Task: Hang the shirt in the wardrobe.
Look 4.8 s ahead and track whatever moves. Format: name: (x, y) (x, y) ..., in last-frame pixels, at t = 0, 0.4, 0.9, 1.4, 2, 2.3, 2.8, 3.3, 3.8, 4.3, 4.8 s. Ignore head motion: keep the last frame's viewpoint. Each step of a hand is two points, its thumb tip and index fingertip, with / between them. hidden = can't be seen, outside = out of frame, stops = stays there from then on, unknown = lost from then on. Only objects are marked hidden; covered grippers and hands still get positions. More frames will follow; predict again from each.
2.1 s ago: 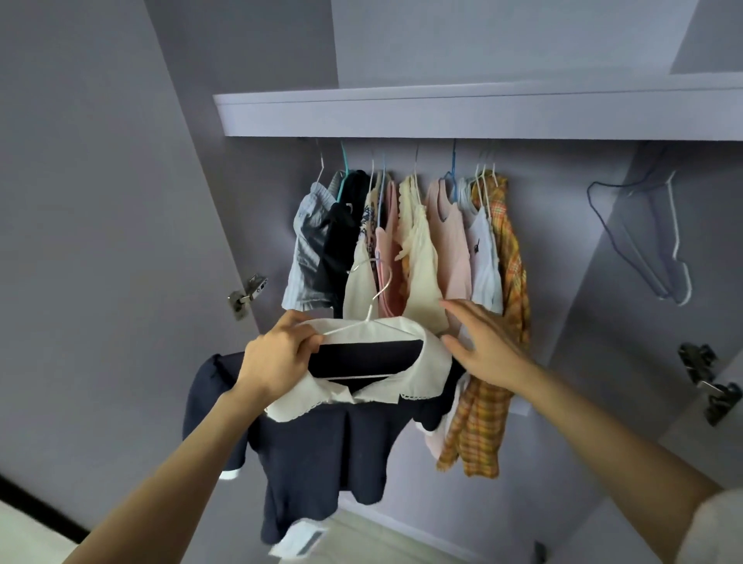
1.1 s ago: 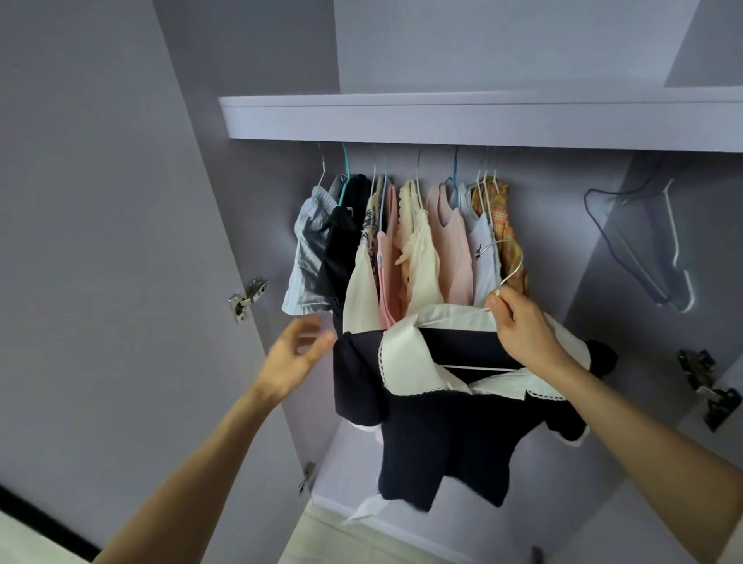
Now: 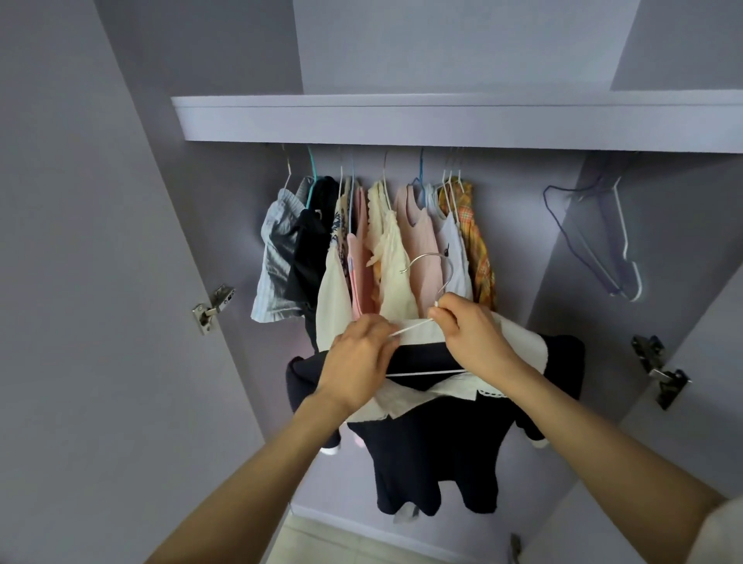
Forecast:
navy top with white collar on hanger: (439, 413) (420, 426) (595, 506) (567, 408) (528, 275) (505, 265) (504, 258) hidden hidden hidden hidden
left hand: (394, 336)/(396, 323) (382, 337)/(386, 343) (442, 363)/(441, 353) (487, 305)/(493, 290) (493, 291)/(505, 259) (475, 284)/(489, 250) (438, 322)/(444, 291) outside/(202, 551) unknown
right hand: (431, 307)/(445, 325) (519, 382)/(504, 360) (633, 417)/(633, 417) (621, 351)/(630, 354) (562, 243)/(571, 247) (522, 235)/(527, 233) (491, 320)/(491, 305) (307, 510)/(290, 514) unknown

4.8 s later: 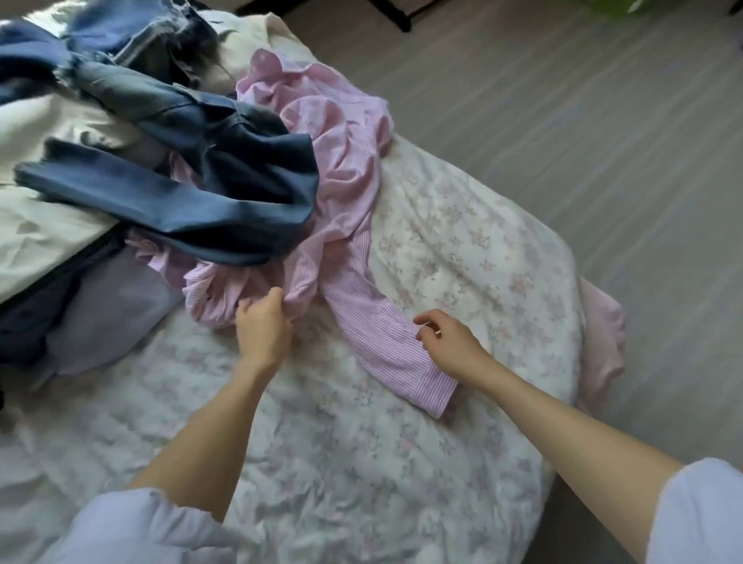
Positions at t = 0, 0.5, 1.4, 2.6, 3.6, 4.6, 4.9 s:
pink striped shirt: (331, 215) (354, 268) (611, 413) (521, 369) outside hidden hidden
left hand: (275, 313)/(278, 306) (411, 423)/(415, 409) outside/(644, 447) (641, 442)/(643, 433) unknown
right hand: (422, 322)/(412, 316) (424, 348)/(411, 337) outside (632, 341)/(638, 341) unknown

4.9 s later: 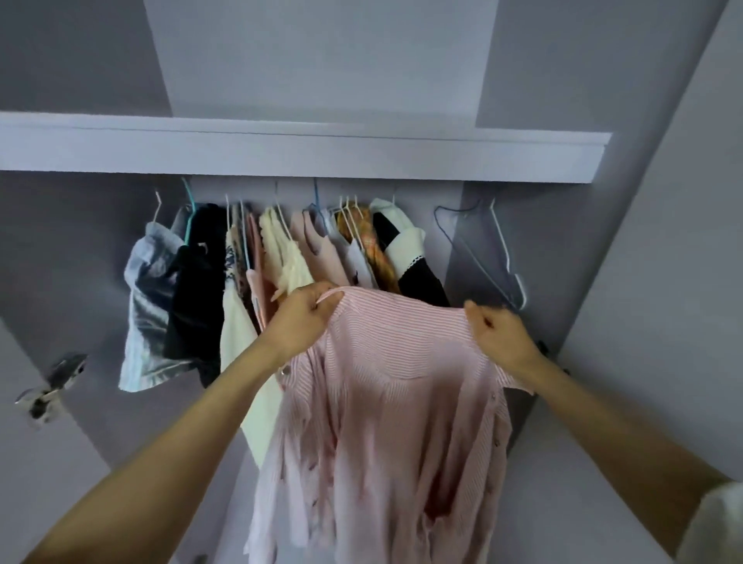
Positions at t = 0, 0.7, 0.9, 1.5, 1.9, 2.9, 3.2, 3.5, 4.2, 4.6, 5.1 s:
pink striped shirt: (395, 419) (374, 376) (369, 372) (352, 436) (352, 479) (287, 473) (271, 502) (258, 514) (251, 486) (236, 485) (248, 473)
purple wire hanger: (476, 244) (471, 239) (464, 234) (475, 250) (494, 411) (389, 423) (370, 401) (327, 363) (286, 288) (255, 353) (226, 340)
left hand: (339, 291)/(347, 303) (358, 286)/(371, 283) (353, 285)/(366, 281) (340, 320)/(341, 311) (344, 359)/(335, 378) (274, 342)/(272, 355) (294, 382)/(304, 368) (261, 373)/(263, 372) (176, 337)/(182, 330) (166, 379)/(175, 381) (131, 374)/(126, 380)
right hand: (469, 305)/(478, 335) (463, 276)/(478, 277) (451, 270)/(448, 270) (476, 305)/(469, 304) (483, 369)/(481, 370) (389, 386)/(397, 411) (358, 354)/(372, 371) (351, 359)/(355, 338) (258, 401)/(254, 390) (325, 327)/(321, 332) (324, 308)/(331, 314)

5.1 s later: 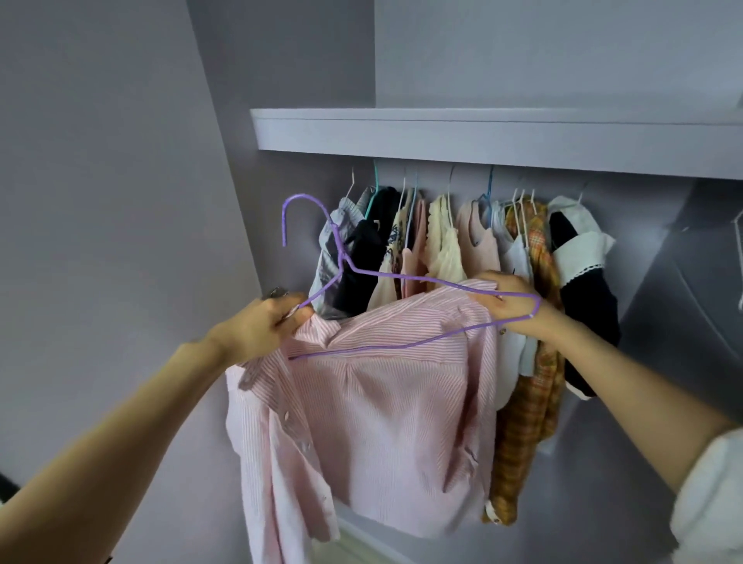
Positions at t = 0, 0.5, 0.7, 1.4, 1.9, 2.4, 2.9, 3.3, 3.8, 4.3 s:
pink striped shirt: (371, 419) (383, 433) (383, 431) (351, 423) (355, 408) (393, 439) (415, 450) (399, 451) (396, 448) (417, 453)
purple wire hanger: (377, 302) (390, 296) (398, 335) (374, 305) (400, 315) (389, 327) (416, 338) (426, 353) (420, 352) (427, 348)
left hand: (309, 309)/(304, 313) (328, 309)/(316, 315) (338, 335)/(333, 335) (328, 281)/(299, 283) (345, 304)/(337, 305) (340, 284)/(334, 310) (369, 326)/(381, 303) (367, 327)/(376, 300) (388, 329)/(374, 312) (400, 325)/(406, 322)
right hand: (468, 297)/(474, 305) (490, 318)/(483, 310) (486, 303)/(479, 310) (452, 308)/(434, 285) (385, 293)/(382, 291) (383, 291)/(392, 304) (405, 293)/(410, 307) (451, 348)/(438, 338) (456, 342)/(443, 332) (429, 295)/(422, 312)

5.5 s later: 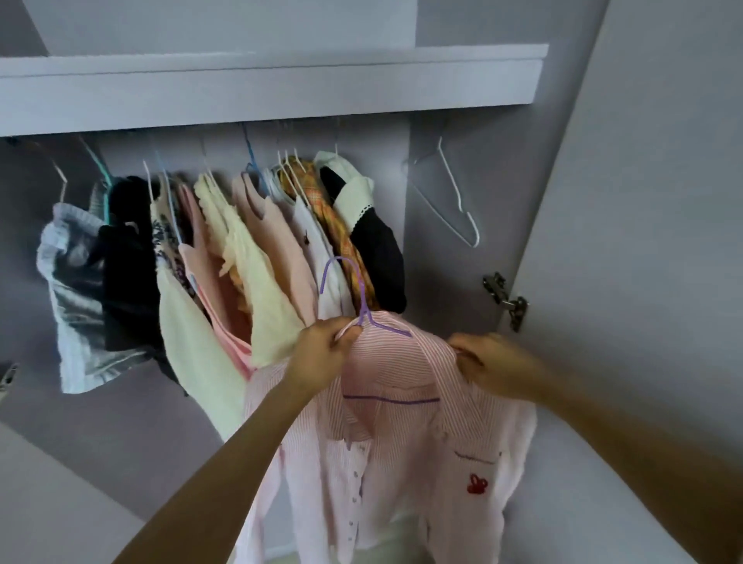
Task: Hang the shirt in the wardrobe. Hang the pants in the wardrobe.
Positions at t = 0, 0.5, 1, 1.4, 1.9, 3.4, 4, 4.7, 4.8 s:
navy top with white collar on hanger: (369, 233) (369, 233) (382, 202) (368, 212) (361, 240) (362, 226) hidden hidden hidden
pink striped shirt: (395, 442) (499, 475) (505, 403) (448, 332) (401, 293) (407, 302) hidden hidden hidden
purple wire hanger: (371, 349) (498, 351) (504, 267) (439, 204) (383, 156) (389, 158) hidden hidden hidden
left hand: (360, 325)/(360, 331) (413, 307)/(412, 283) (421, 252)/(434, 215) (377, 239)/(378, 223) (356, 249)/(360, 230) (277, 406)/(266, 379) unknown
right hand: (456, 351)/(447, 356) (578, 397)/(571, 406) (548, 315)/(547, 310) (476, 260)/(479, 265) (412, 205)/(416, 202) (336, 389)/(321, 391) outside unknown

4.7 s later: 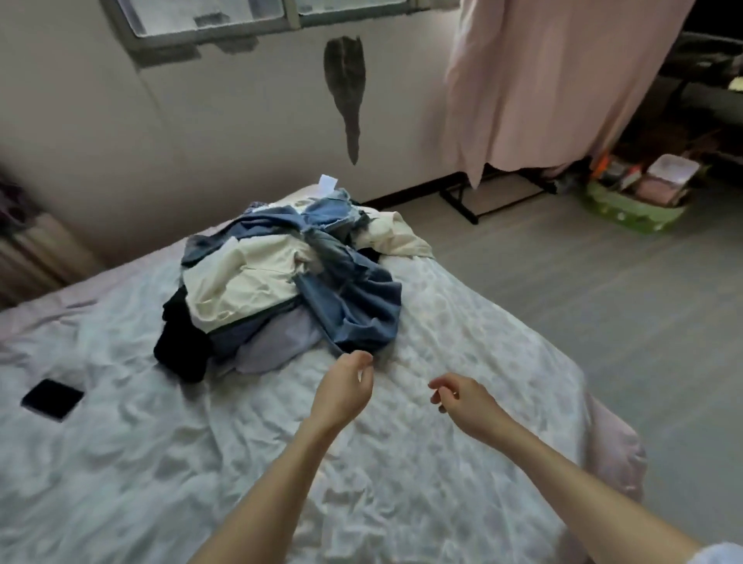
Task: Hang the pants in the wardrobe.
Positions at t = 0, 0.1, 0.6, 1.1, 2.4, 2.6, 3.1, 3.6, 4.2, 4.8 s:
blue jeans with frayed waist: (339, 270) (339, 270) (339, 270) (339, 270) (422, 406) (464, 448) outside outside outside outside
left hand: (368, 364)/(370, 354) (344, 350)/(347, 342) (313, 300)/(311, 298) (304, 314)/(303, 311) (494, 448)/(488, 443) (570, 514)/(558, 508) outside outside outside outside
right hand: (441, 383)/(426, 383) (412, 360)/(398, 361) (364, 290)/(358, 284) (344, 278)/(352, 250) (580, 495)/(549, 465) outside/(643, 558) outside outside unknown

